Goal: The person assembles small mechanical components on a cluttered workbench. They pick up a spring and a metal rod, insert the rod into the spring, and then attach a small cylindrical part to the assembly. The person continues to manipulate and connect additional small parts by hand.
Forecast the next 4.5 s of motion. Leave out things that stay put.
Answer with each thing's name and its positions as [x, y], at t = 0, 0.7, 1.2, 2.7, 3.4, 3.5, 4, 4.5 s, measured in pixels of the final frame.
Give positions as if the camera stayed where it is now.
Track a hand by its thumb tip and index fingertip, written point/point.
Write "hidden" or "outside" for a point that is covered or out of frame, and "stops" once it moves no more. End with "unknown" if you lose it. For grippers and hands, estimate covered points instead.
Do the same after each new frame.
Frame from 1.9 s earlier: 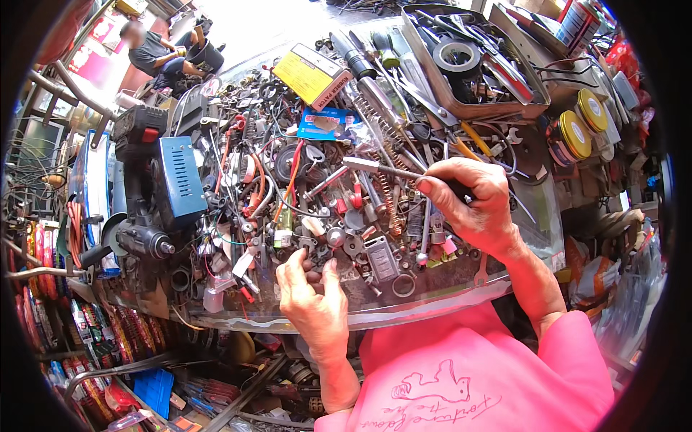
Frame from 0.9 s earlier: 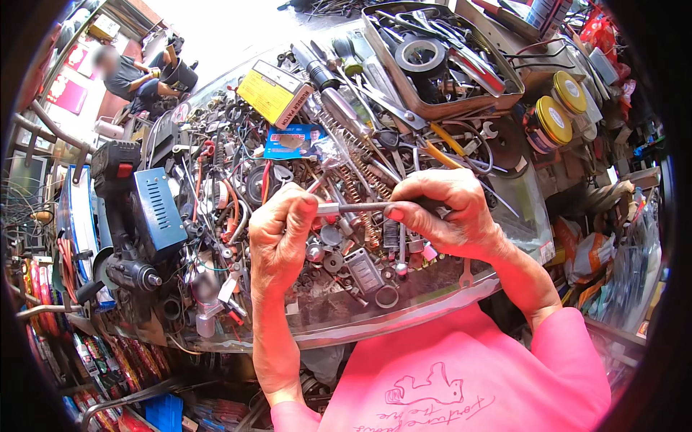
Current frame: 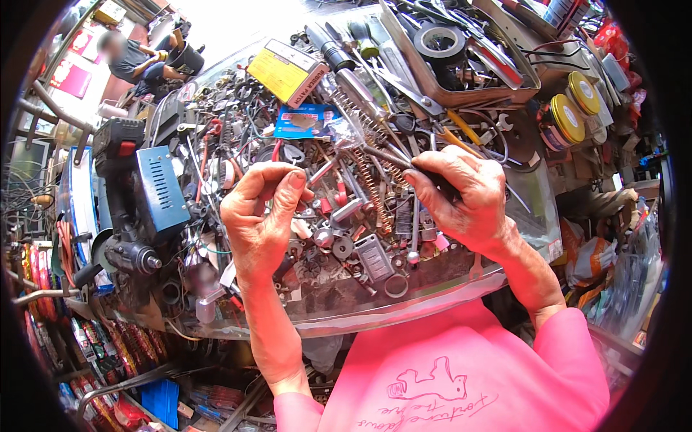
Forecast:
black-handled metal rod tool: [413, 168] [406, 183] [403, 185] [400, 193] stops
left hand: [299, 178]/[297, 172] [326, 286]/[306, 266] [302, 265]/[293, 260] [306, 269]/[293, 248] [267, 303]/[253, 293] [274, 310]/[261, 302] [296, 295]/[280, 290] [244, 262]/[235, 256]
right hand: [412, 178]/[417, 161] [401, 190]/[404, 175] [399, 193]/[402, 179] [396, 197]/[400, 185] stops

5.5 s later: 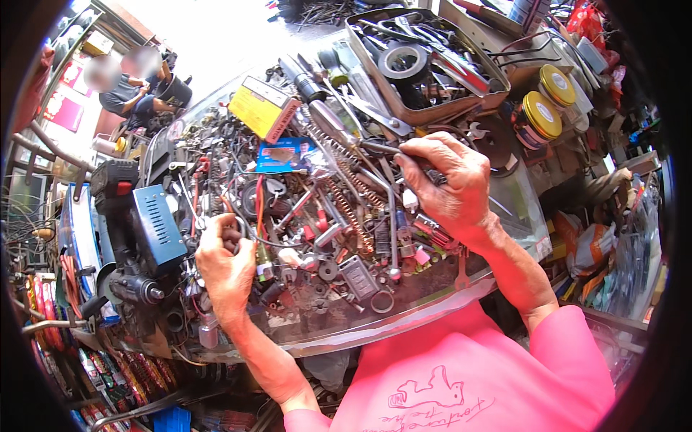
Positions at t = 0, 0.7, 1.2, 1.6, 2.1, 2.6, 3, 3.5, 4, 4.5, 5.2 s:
U-shaped steel shackle: [239, 221] [213, 206] [249, 205] [369, 231] [408, 163] [405, 178] [400, 181] [378, 222] [378, 223] [378, 222] [380, 215]
left hand: [241, 238]/[233, 218] [208, 229]/[192, 199] [239, 233]/[239, 206] [352, 240]/[356, 221] [370, 259]/[377, 234] [370, 258]/[372, 241] [373, 248]/[371, 235] [347, 238]/[345, 215] [346, 238]/[339, 214] [344, 242]/[336, 217] [280, 204]/[273, 192]
right hand: [406, 160]/[406, 146] [376, 249]/[374, 233] [383, 234]/[375, 209] [365, 241]/[355, 206] [402, 162]/[406, 145] [396, 183]/[399, 158] [394, 190]/[396, 164] [391, 232]/[384, 204] [387, 231]/[382, 203] [390, 227]/[384, 198] [395, 203]/[395, 185]

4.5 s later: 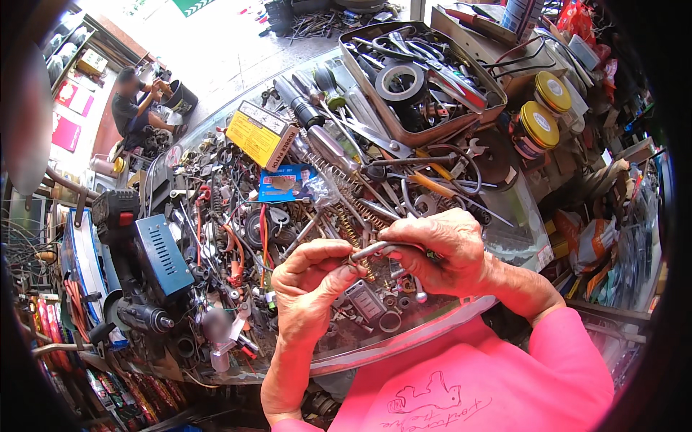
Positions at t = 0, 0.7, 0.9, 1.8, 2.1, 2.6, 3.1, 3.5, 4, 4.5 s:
small metal washer: [353, 259] hidden hidden hidden hidden [281, 214] hidden hidden hidden hidden
left hand: [349, 269]/[341, 245] [283, 231]/[276, 220] [286, 224]/[280, 215] [277, 231]/[271, 222] [278, 225]/[272, 217] [278, 223]/[272, 214] [302, 227]/[295, 229] [309, 231]/[303, 233] [326, 236]/[318, 239] [275, 222]/[266, 221]
right hand: [394, 253]/[387, 227] [397, 227]/[397, 210] [378, 347]/[357, 326] [299, 406]/[284, 400] [349, 285]/[351, 273] [437, 287]/[440, 271] [447, 259]/[452, 247] [405, 289]/[427, 277] [483, 210]/[487, 186] [401, 243]/[399, 225]

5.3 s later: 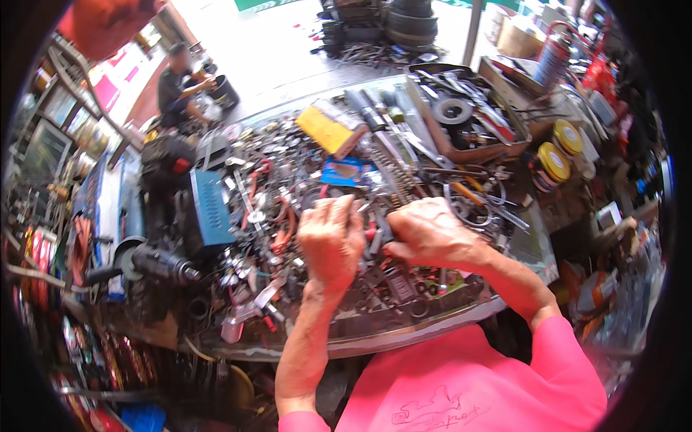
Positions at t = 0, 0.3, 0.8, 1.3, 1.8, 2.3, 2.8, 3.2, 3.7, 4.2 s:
dark steel pin: hidden hidden hidden [423, 183] [400, 211] [415, 193] [422, 204] [405, 220] [410, 227] [410, 232]
small metal washer: hidden hidden hidden hidden [372, 210] [377, 212] [382, 214] [386, 216] [382, 226] [388, 233]
left hand: [354, 206]/[349, 199] [364, 208]/[361, 201] [373, 204]/[367, 198] [370, 199]/[371, 188] [359, 210]/[370, 194] [380, 193]/[387, 190] [390, 206]/[393, 194] [385, 226]/[382, 208] [382, 237]/[377, 212] [387, 246]/[386, 225]
right hand: [389, 248]/[405, 234] [392, 235]/[403, 226] [391, 228]/[411, 221] [441, 194]/[438, 188] [424, 222]/[425, 205] [441, 195]/[443, 183] [425, 202]/[431, 198] [421, 222]/[420, 214] [413, 234]/[417, 219] [414, 237]/[418, 228]

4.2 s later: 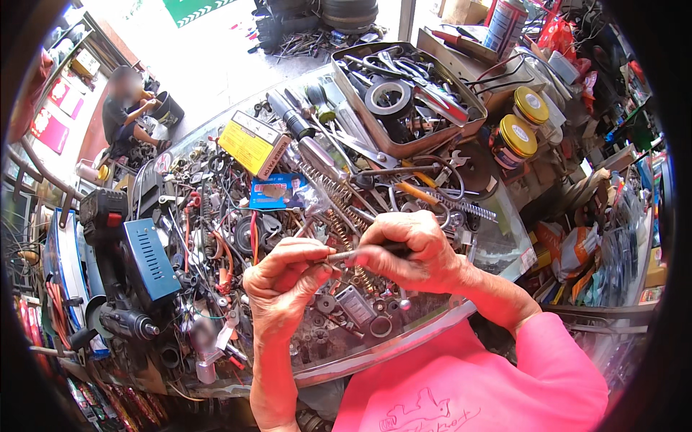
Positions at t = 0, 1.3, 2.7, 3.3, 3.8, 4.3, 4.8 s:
dark steel pin: [353, 255] [361, 254] [344, 257] [374, 249] [354, 257] [353, 228] [350, 219]
small metal washer: [328, 260] [332, 260] [313, 259] hidden hidden hidden hidden
short silver cylinder: hidden hidden hidden hidden hidden [292, 275] [261, 272]
left hand: [329, 274]/[323, 252] [332, 266]/[328, 248] [305, 259]/[308, 249] [212, 265]/[207, 256] [270, 275]/[257, 261] [301, 286]/[289, 272] [260, 276]/[253, 261]
right hand: [357, 261]/[362, 248] [363, 263]/[367, 244] [356, 263]/[353, 246] [363, 246]/[358, 232] [358, 259]/[345, 242] [355, 264]/[335, 247] [357, 260]/[343, 239]

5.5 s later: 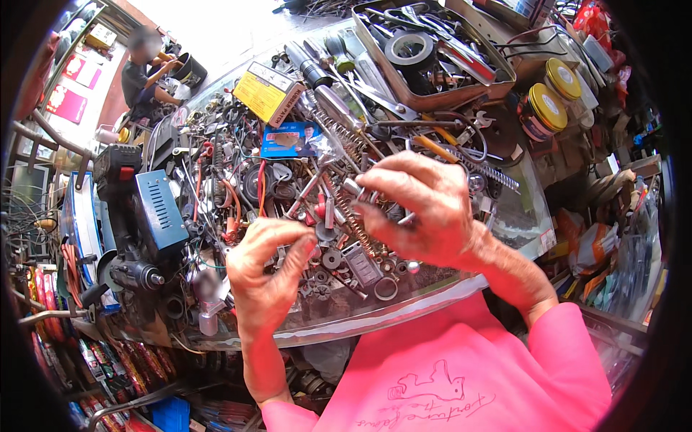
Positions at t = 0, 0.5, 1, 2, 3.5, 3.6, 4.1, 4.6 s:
short silver cylinder: [353, 188] [344, 210] stops
rounded chrome part: hidden [310, 251] [236, 251] [236, 237] hidden hidden hidden hidden
open-ended wrench: hidden hidden [270, 217] [270, 217] [163, 253] [165, 250] [360, 118] [361, 131]
left hand: [313, 242]/[308, 232] [305, 264]/[298, 250] [229, 260]/[227, 260] [285, 251]/[269, 244] [188, 286]/[188, 270] [181, 272]/[183, 264] [354, 134]/[346, 141] [241, 219]/[224, 219]
right hand: [363, 207]/[367, 181] [361, 222]/[355, 205] [359, 219]/[358, 206] [363, 220]/[355, 203] [363, 222]/[359, 208] [362, 221]/[359, 207] [370, 222]/[360, 203] [364, 223]/[360, 208]

